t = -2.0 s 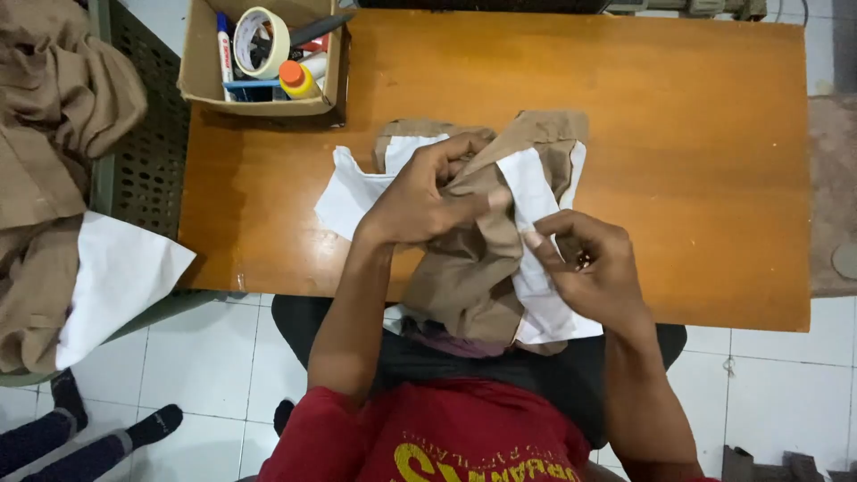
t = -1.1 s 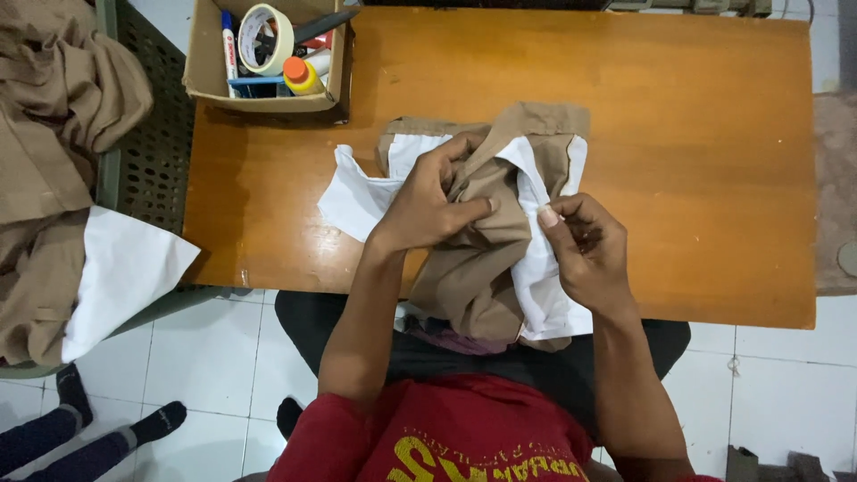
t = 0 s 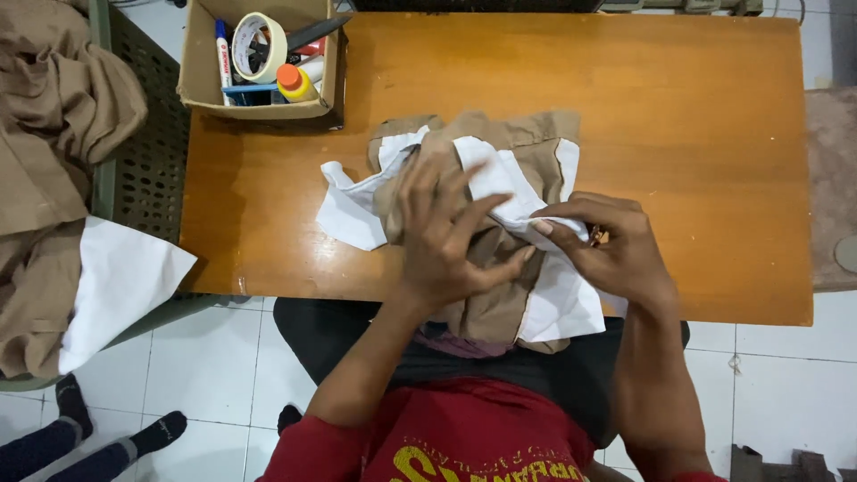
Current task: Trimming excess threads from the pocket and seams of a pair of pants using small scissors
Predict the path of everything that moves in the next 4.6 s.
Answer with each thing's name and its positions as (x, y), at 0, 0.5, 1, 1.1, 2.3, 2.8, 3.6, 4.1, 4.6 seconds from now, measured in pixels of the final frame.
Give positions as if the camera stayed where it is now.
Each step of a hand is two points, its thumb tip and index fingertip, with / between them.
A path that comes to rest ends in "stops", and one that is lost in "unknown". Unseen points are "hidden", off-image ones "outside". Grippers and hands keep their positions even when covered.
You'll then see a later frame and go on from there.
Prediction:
red thread snips: (599, 237) (627, 213) hidden hidden (629, 226) (564, 254) (542, 255) (551, 256) (556, 254)
left hand: (526, 247)/(510, 197) (469, 189)/(467, 200) (428, 175)/(431, 198) (427, 177)/(428, 199) (493, 268)/(494, 214) (492, 267)/(496, 218) (500, 260)/(498, 211) stops
right hand: (540, 231)/(540, 221) (558, 207)/(597, 159) (588, 185)/(611, 161) (576, 205)/(590, 182) (578, 200)/(584, 215) (544, 256)/(569, 243) (525, 257)/(529, 243) (552, 270)/(538, 245) (547, 266)/(544, 245)

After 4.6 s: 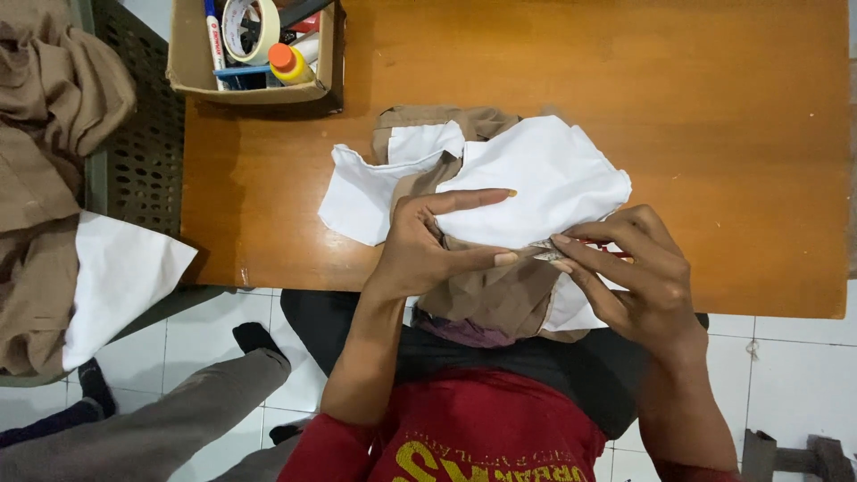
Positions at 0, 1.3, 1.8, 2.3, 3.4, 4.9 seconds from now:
left hand: (503, 266)/(504, 202) (502, 262)/(504, 193) (512, 258)/(504, 187) stops
right hand: (558, 263)/(555, 242) (553, 255)/(554, 239) (554, 240)/(550, 236) (553, 240)/(551, 231) (555, 237)/(553, 228) (555, 239)/(565, 220)

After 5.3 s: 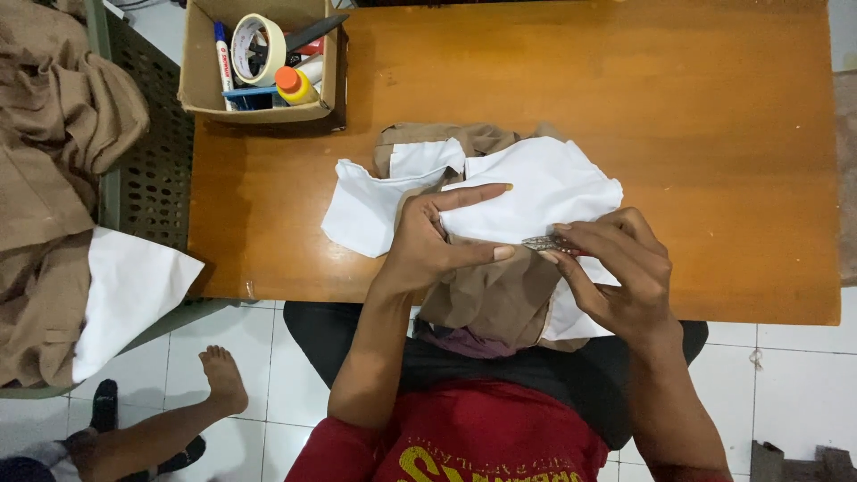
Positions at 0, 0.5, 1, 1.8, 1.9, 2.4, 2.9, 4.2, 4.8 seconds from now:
red thread snips: (557, 244) (558, 242) (562, 243) (600, 243) (600, 242) (641, 244) (647, 235) (601, 301) (585, 272)
left hand: (506, 258)/(500, 192) (507, 262)/(502, 195) (507, 258)/(502, 193) (508, 264)/(500, 193) (517, 259)/(486, 178) (530, 271)/(517, 249) (524, 260)/(530, 258) (517, 257)/(527, 231) (530, 251)/(528, 233)
right hand: (552, 245)/(557, 227) (550, 242)/(554, 225) (552, 241)/(561, 226) (546, 232)/(546, 240) (549, 233)/(549, 241) (571, 230)/(571, 251) (579, 239)/(578, 246) (557, 261)/(553, 249) (568, 248)/(583, 224)

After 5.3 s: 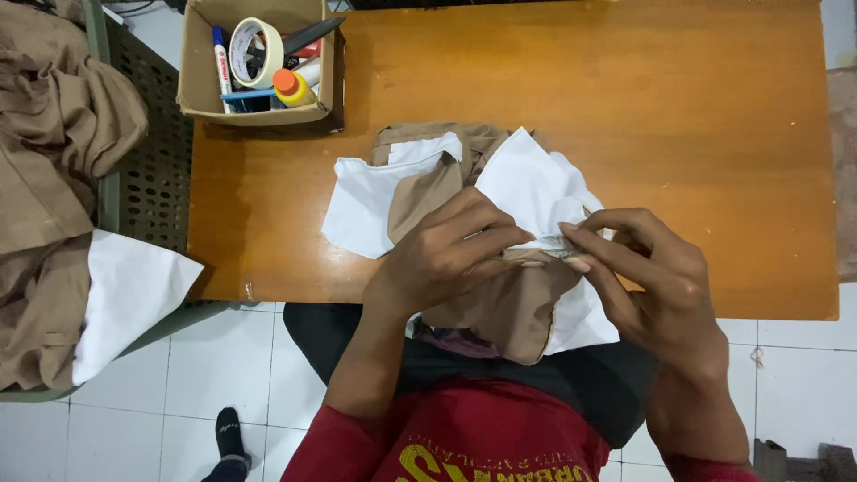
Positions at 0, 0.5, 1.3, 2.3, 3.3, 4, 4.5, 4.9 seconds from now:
red thread snips: (569, 250) (564, 252) (564, 255) (581, 240) (636, 292) (618, 272) (720, 225) (656, 239)
left hand: (520, 257)/(525, 238) (520, 260)/(524, 242) (519, 261)/(525, 244) (513, 264)/(521, 241) (510, 259)/(523, 232) (502, 258)/(524, 242) (507, 260)/(522, 236) (512, 261)/(520, 236)
right hand: (573, 257)/(567, 232) (571, 260)/(563, 242) (567, 259)/(563, 243) (578, 247)/(577, 224) (581, 277)/(588, 276) (558, 258)/(557, 245) (694, 174)/(682, 194) (616, 243)/(606, 217)

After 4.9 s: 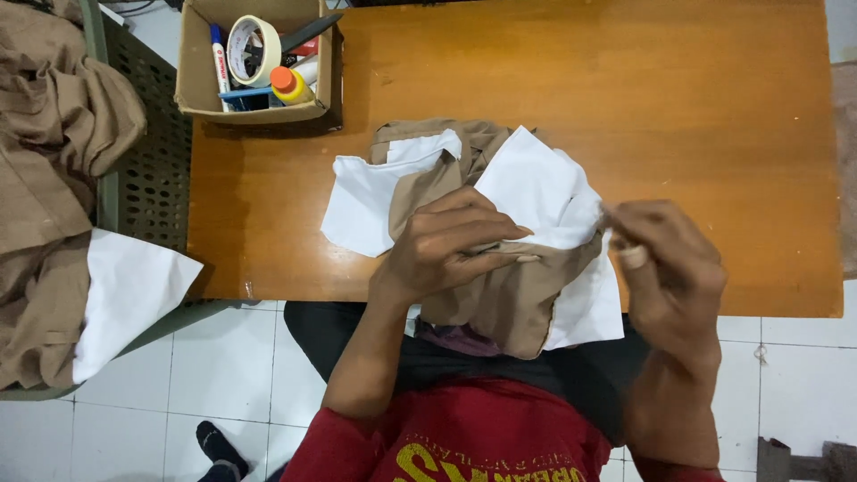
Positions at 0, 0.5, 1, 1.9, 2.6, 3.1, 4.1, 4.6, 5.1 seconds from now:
red thread snips: (660, 236) (564, 258) (583, 249) (619, 233) (611, 224) (646, 251) (595, 294) (670, 250) (737, 211)
left hand: (514, 258)/(521, 234) (516, 272)/(521, 250) (517, 279)/(525, 234) (517, 281)/(491, 276) (546, 320)/(548, 243) (522, 306)/(527, 270) (526, 283)/(526, 248) (522, 275)/(526, 247) (521, 269)/(525, 238)
right hand: (619, 241)/(608, 214) (574, 270)/(568, 245) (553, 280)/(558, 258) (566, 230)/(567, 253) (579, 244)/(562, 255) (586, 259)/(584, 238) (559, 259)/(561, 249) (635, 198)/(637, 211) (700, 184)/(723, 175)

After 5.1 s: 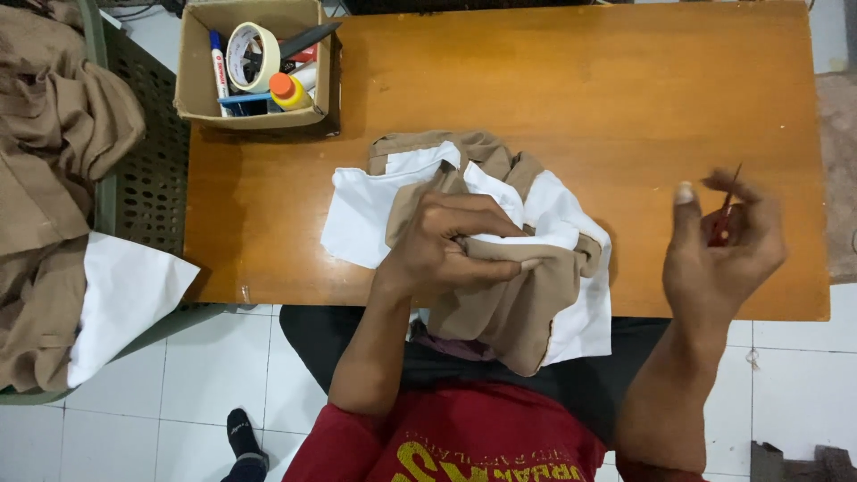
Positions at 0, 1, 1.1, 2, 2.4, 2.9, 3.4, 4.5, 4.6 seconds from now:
red thread snips: (724, 217) (569, 251) (569, 251) (620, 244) (627, 238) (647, 222) (617, 216) (599, 230) (599, 232)
left hand: (518, 272)/(521, 242) (518, 275)/(534, 238) (519, 274)/(532, 240) (512, 272)/(530, 235) (516, 269)/(536, 226) (503, 241)/(487, 185) (493, 230)/(489, 204) (485, 234)/(493, 205) (492, 236)/(494, 178)
right hand: (688, 191)/(711, 182) (575, 267)/(573, 239) (577, 267)/(574, 242) (597, 248)/(603, 229) (569, 239)/(569, 216) (598, 208)/(598, 214) (556, 213)/(564, 193) (549, 202)/(551, 206) (553, 205)/(552, 209)

